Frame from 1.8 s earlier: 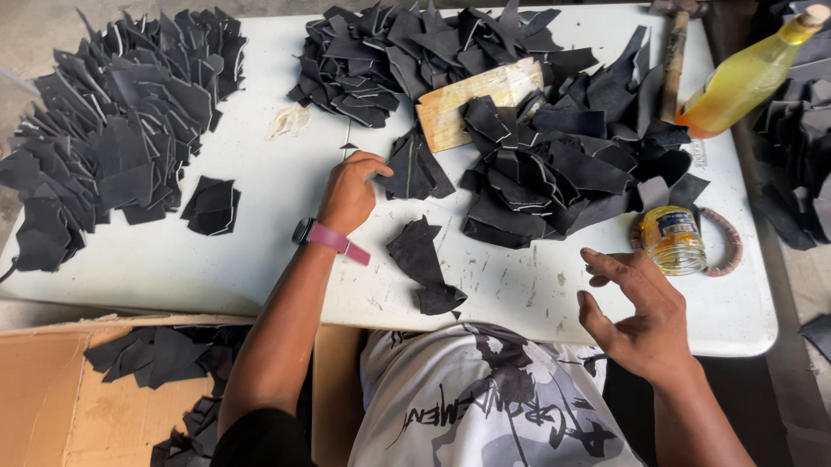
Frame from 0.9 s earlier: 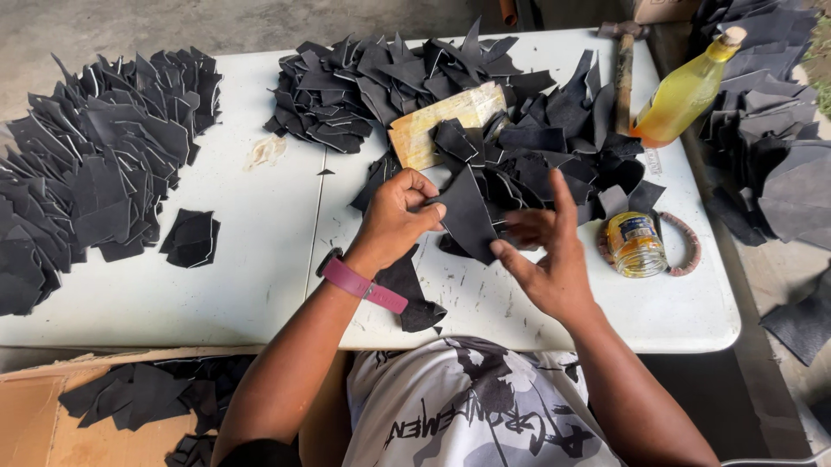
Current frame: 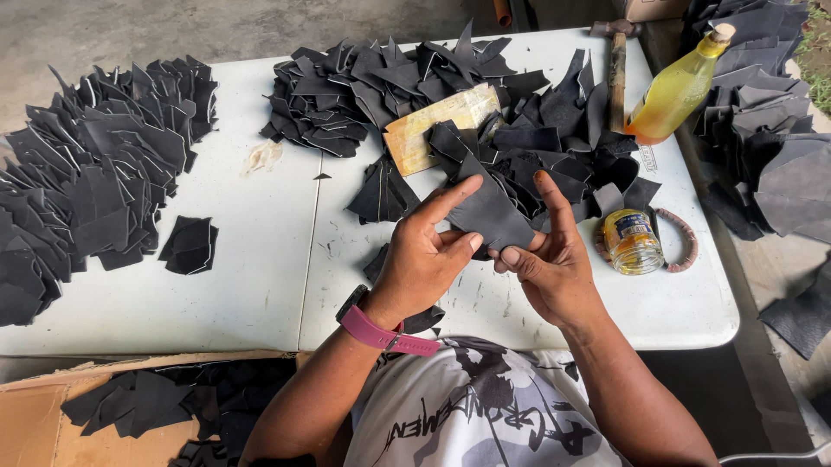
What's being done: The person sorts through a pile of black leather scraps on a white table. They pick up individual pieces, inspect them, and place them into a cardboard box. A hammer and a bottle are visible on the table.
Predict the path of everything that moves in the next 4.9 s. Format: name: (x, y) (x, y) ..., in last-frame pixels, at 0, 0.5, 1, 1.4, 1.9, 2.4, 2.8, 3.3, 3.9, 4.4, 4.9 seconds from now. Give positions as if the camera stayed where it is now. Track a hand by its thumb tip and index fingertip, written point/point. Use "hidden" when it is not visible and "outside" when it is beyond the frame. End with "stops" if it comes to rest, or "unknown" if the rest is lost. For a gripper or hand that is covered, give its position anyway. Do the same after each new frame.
black leather piece: (488, 210) (485, 261) (479, 229) (474, 229) (506, 251) (504, 202) (498, 207) (488, 202) (500, 199) (468, 195) (459, 186)
small glass glue jar: (632, 241) (632, 241) (632, 241) (632, 241) (632, 241) (632, 241) (632, 241) (632, 241) (632, 241) (589, 260) (583, 256)
scissors with wrapped handle: (667, 237) (667, 237) (667, 237) (667, 237) (667, 237) (667, 237) (667, 237) (667, 237) (667, 237) (667, 237) (643, 243)
left hand: (476, 237)/(479, 177) (460, 264)/(464, 218) (474, 237)/(479, 218) (462, 222)/(465, 221) (489, 250)/(497, 207) (481, 212)/(483, 168) (476, 218)/(481, 179) (465, 209)/(464, 176) (485, 218)/(469, 152) (454, 209)/(446, 173) (452, 205)/(441, 191)
right hand: (510, 254)/(540, 178) (523, 268)/(565, 172) (668, 256)/(740, 186) (661, 259)/(723, 192) (530, 260)/(583, 167) (510, 240)/(561, 166) (499, 261)/(555, 163) (506, 247)/(558, 162) (621, 266)/(733, 191) (577, 286)/(621, 186) (640, 257)/(713, 187)

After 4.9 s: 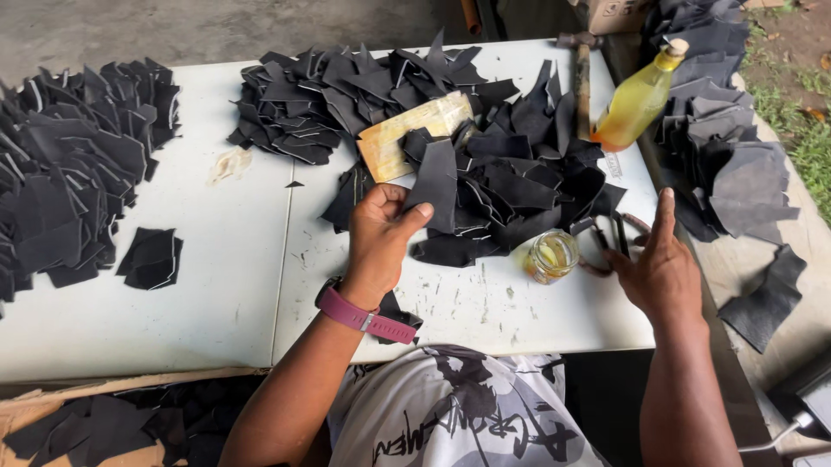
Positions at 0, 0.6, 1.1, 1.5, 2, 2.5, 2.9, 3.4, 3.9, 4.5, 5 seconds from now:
black leather piece: (435, 185) (444, 185) (478, 156) (489, 156) (482, 153) (490, 172) (503, 201) (504, 224) (476, 186) (472, 178) (478, 189)
scissors with wrapped handle: (613, 240) (677, 237) (560, 278) (529, 274) (519, 259) (522, 254) (527, 256) (549, 249) (538, 280) (515, 286) (516, 269)
left hand: (429, 205)/(418, 190) (441, 215)/(444, 179) (479, 193)/(479, 138) (496, 193)/(495, 136) (492, 190)/(486, 130) (497, 206)/(495, 144) (510, 232)/(512, 172) (506, 252)/(504, 203) (485, 219)/(479, 168) (484, 210)/(475, 154) (489, 227)/(483, 173)
right hand: (610, 254)/(676, 186) (677, 292)/(739, 210) (531, 297)/(516, 264) (491, 288)/(489, 247) (492, 269)/(484, 260) (493, 261)/(484, 256) (498, 255)/(488, 251) (521, 257)/(513, 255) (522, 329)/(501, 275) (494, 300)/(484, 274) (494, 280)/(486, 262)

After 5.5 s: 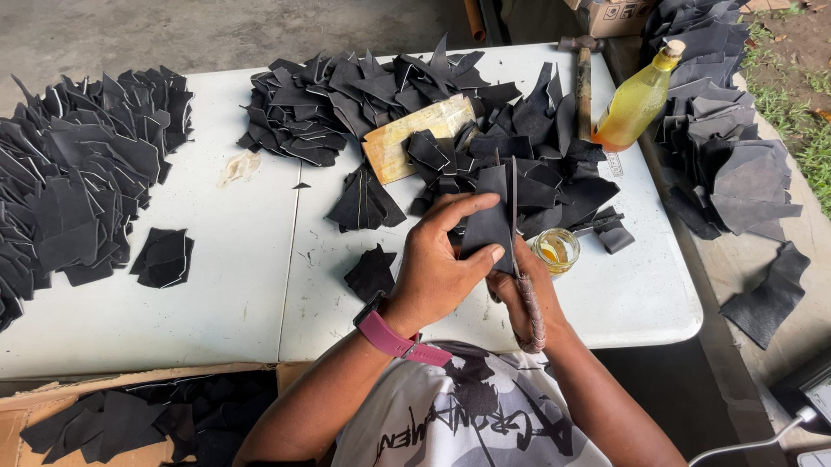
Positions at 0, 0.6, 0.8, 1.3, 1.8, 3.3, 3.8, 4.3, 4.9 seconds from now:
black leather piece: (488, 218) (427, 205) (423, 203) (423, 202) (415, 198) (575, 175) (580, 158) (591, 198) (625, 224)
small glass glue jar: (554, 252) (554, 252) (554, 252) (554, 252) (554, 252) (635, 251) (631, 244) (619, 246) (627, 256)
scissors with wrapped handle: (518, 262) (666, 237) (679, 240) (618, 230) (656, 208) stops
left hand: (498, 249)/(495, 198) (441, 230)/(440, 200) (432, 230)/(428, 199) (433, 231)/(428, 197) (431, 225)/(424, 192) (587, 204)/(579, 209) (558, 208)/(566, 171) (567, 239)/(573, 207) (603, 244)/(612, 233)
right hand: (494, 272)/(487, 250) (624, 260)/(681, 200) (668, 291)/(713, 229) (609, 251)/(656, 195) (545, 296)/(606, 195) (622, 281)/(709, 202) (614, 269)/(691, 219) (601, 279)/(690, 232) (602, 283)/(686, 226)

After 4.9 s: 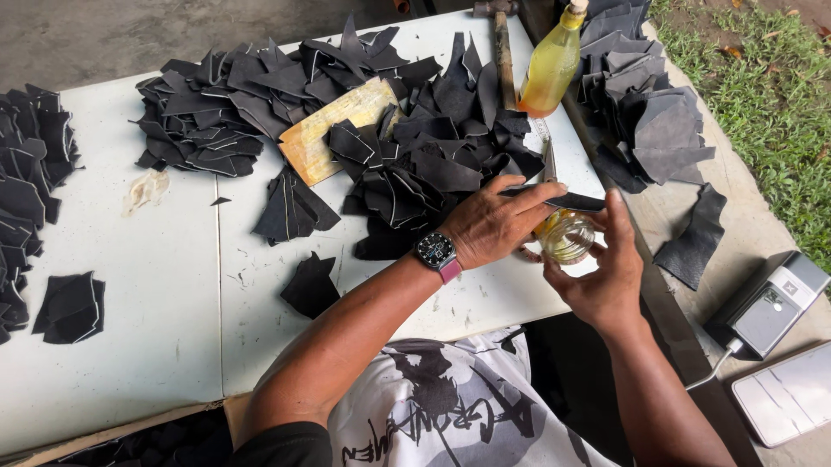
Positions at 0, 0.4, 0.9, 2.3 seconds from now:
black leather piece: (558, 198) (488, 136) (386, 162) (400, 246)
small glass glue jar: (562, 232) (545, 225) (540, 222) (534, 229)
left hand: (540, 222)/(547, 209) (482, 192)/(474, 151) (399, 203)/(400, 168) (399, 271)/(398, 238)
right hand: (543, 260)/(613, 196) (523, 251)/(583, 203) (527, 253)/(576, 201) (465, 211)/(478, 152)

